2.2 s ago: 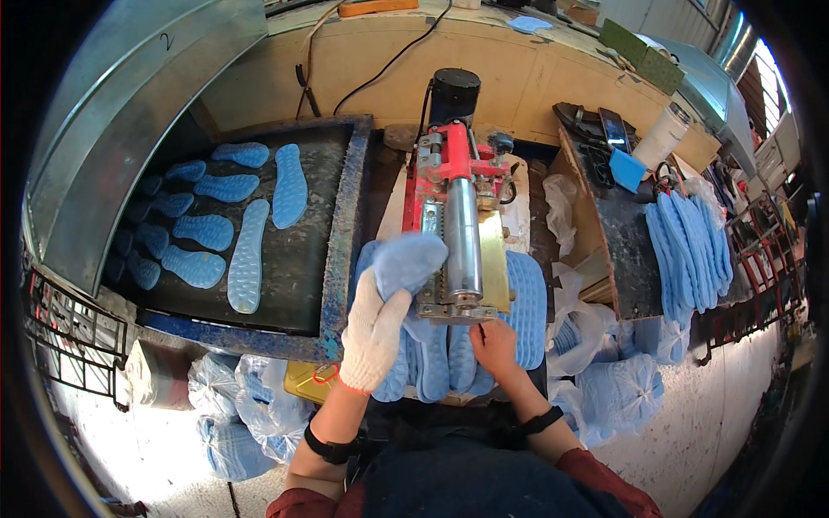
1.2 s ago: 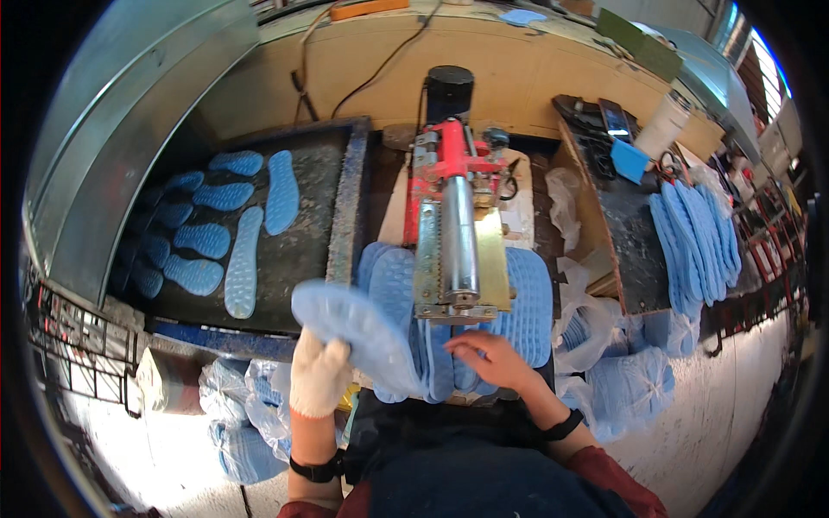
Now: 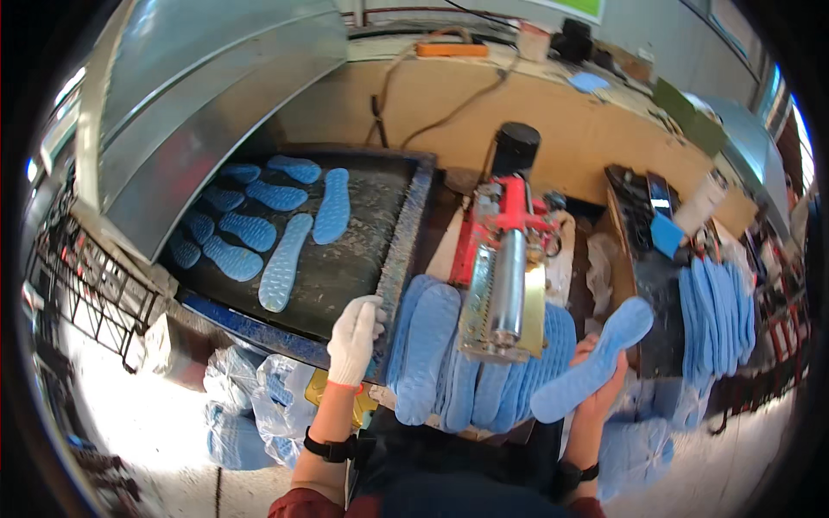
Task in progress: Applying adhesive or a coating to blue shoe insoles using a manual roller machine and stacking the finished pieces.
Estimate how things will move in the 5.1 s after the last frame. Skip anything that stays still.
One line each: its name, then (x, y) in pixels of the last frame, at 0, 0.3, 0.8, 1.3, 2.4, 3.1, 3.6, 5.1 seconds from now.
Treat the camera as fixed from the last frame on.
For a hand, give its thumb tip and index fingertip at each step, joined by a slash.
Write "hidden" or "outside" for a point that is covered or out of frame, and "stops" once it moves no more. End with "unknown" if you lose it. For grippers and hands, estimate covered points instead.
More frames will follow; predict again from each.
blue textured insole: (596, 363) (544, 361) (551, 362) (552, 364) (555, 310) (518, 298) (454, 300) (321, 287)
left hand: (373, 311)/(381, 304) (383, 309)/(387, 303) (293, 313)/(285, 311) (313, 286)/(305, 279) (365, 345)/(377, 316) (444, 266)/(457, 230) (429, 285)/(456, 281) (313, 304)/(316, 284)
right hand: (618, 353)/(598, 339) (564, 348)/(545, 337) (568, 345)/(549, 338) (571, 348)/(549, 340) (570, 345)/(575, 300) (564, 348)/(559, 349) (465, 365)/(477, 347) (582, 344)/(587, 317)

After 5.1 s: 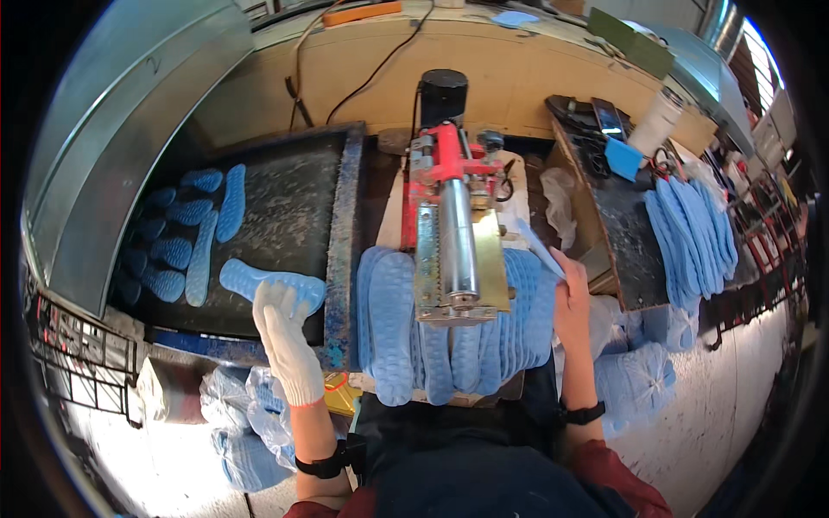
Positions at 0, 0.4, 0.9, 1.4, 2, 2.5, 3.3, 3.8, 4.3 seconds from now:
blue textured insole: (273, 285) (252, 286) stops
blue textured insole: (540, 249) (474, 241) (452, 241) (409, 278) (293, 244) (272, 241) (249, 243) stops
blue textured insole: hidden hidden hidden hidden hidden hidden (502, 239) (479, 239) (409, 246)
left hand: (263, 307)/(264, 284) (348, 235)/(374, 193) (377, 217)/(384, 192) (395, 311)/(391, 270) (254, 234)/(276, 218) (225, 232)/(217, 236) (344, 278)/(352, 241) (363, 203)/(389, 182) (366, 238)/(388, 225)
right hand: (559, 287)/(558, 257) (526, 268)/(517, 240) (503, 298)/(506, 285) (475, 312)/(479, 287) (479, 310)/(483, 291) (487, 307)/(486, 292) (545, 263)/(529, 242) (548, 284)/(545, 276) (432, 330)/(437, 308)

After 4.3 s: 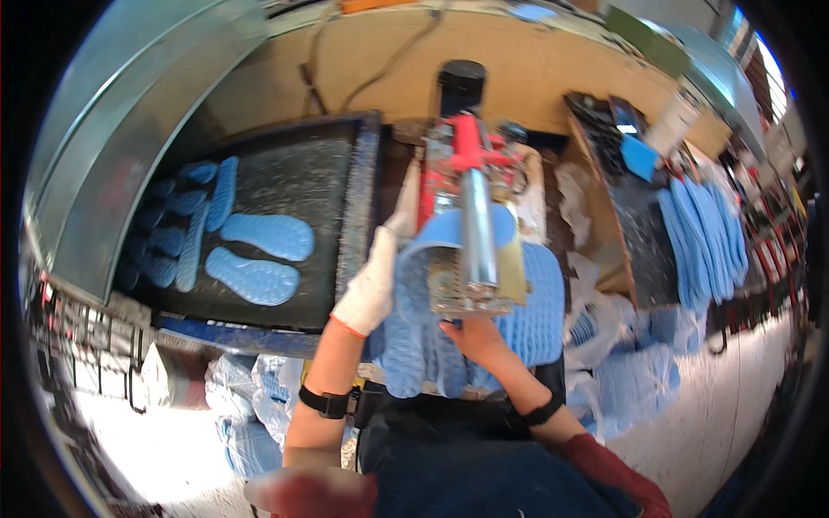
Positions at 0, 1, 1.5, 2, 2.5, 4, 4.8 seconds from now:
blue textured insole: (427, 240) (297, 176) (257, 190) stops
blue textured insole: hidden hidden hidden (490, 344) (503, 330) (469, 233) (345, 231)
left hand: (384, 229)/(407, 217) (273, 173)/(260, 174) (305, 176)/(296, 170) (365, 311)/(359, 267) (361, 303)/(356, 263) (415, 223)/(408, 190) (293, 197)/(330, 185)
right hand: (446, 325)/(451, 303) (508, 314)/(506, 299) (507, 316)/(504, 300) (487, 313)/(489, 301) (494, 309)/(492, 291) (501, 297)/(510, 279) (489, 314)/(498, 287)

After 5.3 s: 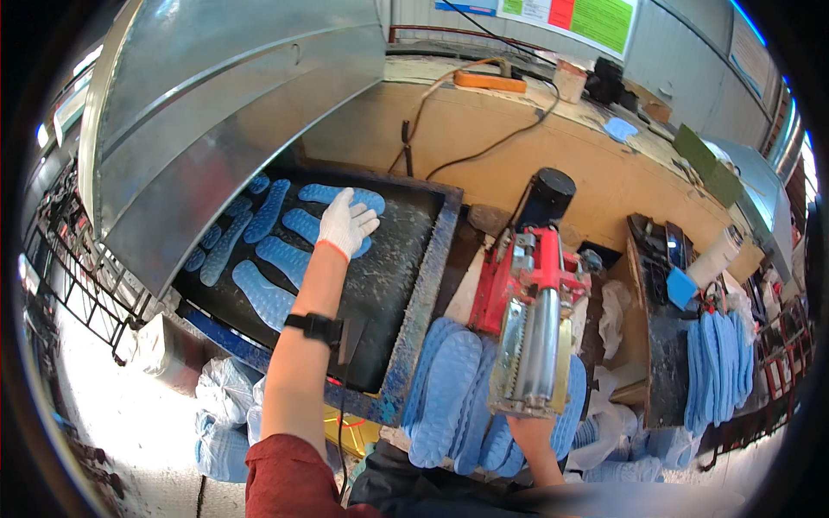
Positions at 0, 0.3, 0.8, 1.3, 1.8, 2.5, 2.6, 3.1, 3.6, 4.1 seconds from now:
blue textured insole: hidden hidden hidden hidden hidden (493, 428) (506, 420) (564, 393) (553, 350) (523, 344)
left hand: (338, 193)/(348, 201) (418, 318)/(414, 287) (412, 347)/(408, 317) (420, 349)/(414, 317) (410, 349)/(408, 317) (419, 349)/(417, 319) (419, 349)/(415, 319) (420, 344)/(414, 315) (445, 326)/(466, 288) (507, 329)/(505, 283)
right hand: (508, 405)/(523, 383) (499, 406)/(515, 388) (495, 403)/(519, 383) (495, 404)/(516, 390) (492, 405)/(514, 384) (520, 396)/(527, 393) (541, 394)/(538, 393) (577, 393)/(585, 374) (582, 376)/(580, 350) (559, 395)/(579, 369)

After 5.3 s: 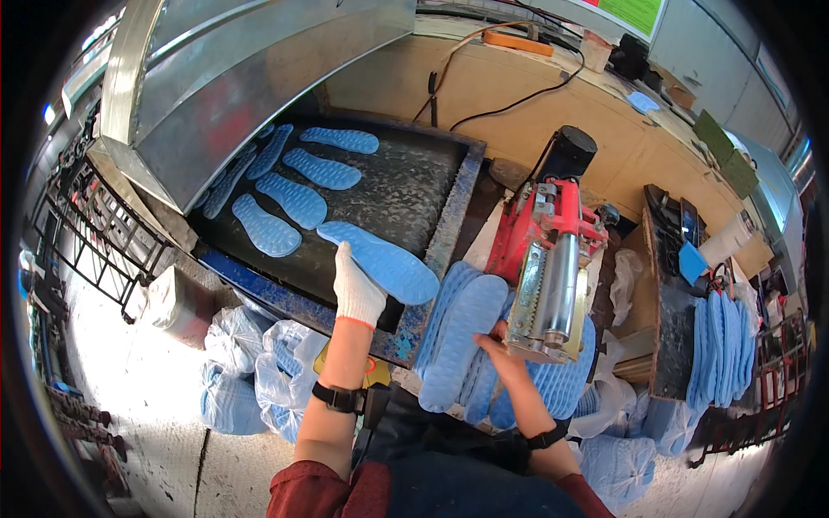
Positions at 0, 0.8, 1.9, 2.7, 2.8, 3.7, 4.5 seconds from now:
blue textured insole: (380, 262) (354, 253) stops
blue textured insole: hidden (584, 312) (521, 283) (399, 235) (397, 216) (366, 210) (366, 210)
blue textured insole: hidden hidden hidden hidden hidden (570, 358) (562, 296)
left hand: (344, 241)/(363, 237) (435, 308)/(429, 274) (499, 275)/(506, 254) (377, 210)/(405, 208) (370, 190)/(398, 189) (453, 288)/(461, 274) (512, 265)/(515, 227)
right hand: (475, 339)/(485, 336) (598, 343)/(604, 320) (526, 364)/(538, 345) (528, 363)/(535, 348) (528, 364)/(536, 350) (583, 349)/(586, 332) (587, 336)/(609, 308)

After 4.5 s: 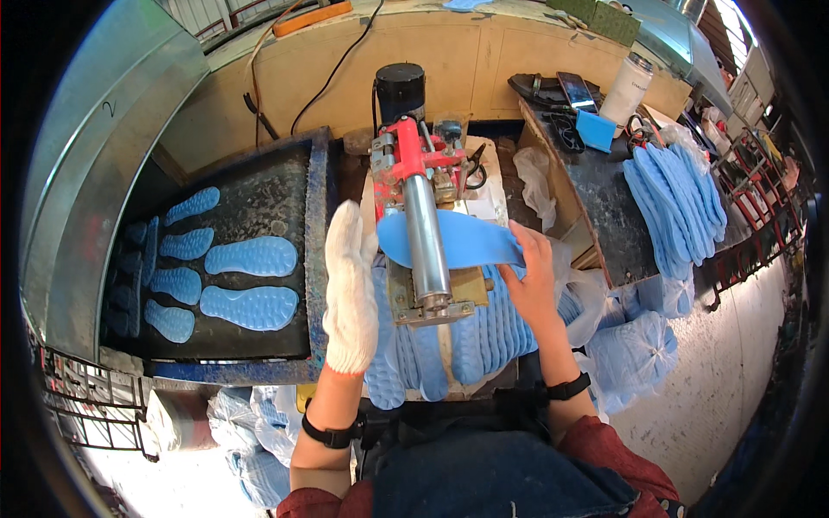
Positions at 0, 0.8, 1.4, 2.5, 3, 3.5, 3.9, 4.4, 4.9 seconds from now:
blue textured insole: (451, 240) (392, 267) (284, 224) (250, 213) stops
blue textured insole: hidden hidden hidden (487, 307) (466, 230) (450, 240) (398, 249) (354, 309) (255, 181)
left hand: (340, 253)/(345, 207) (354, 277)/(378, 254) (237, 218)/(259, 200) (341, 313)/(328, 285) (322, 312)/(302, 277) (353, 230)/(358, 185) (335, 247)/(369, 222) (291, 278)/(342, 265) (223, 173)/(252, 172)
right hand: (508, 263)/(511, 225) (431, 338)/(434, 306) (494, 295)/(486, 290) (482, 300)/(483, 282) (513, 248)/(497, 214) (509, 270)/(517, 235) (470, 306)/(465, 284) (482, 304)/(477, 283) (479, 311)/(483, 289)

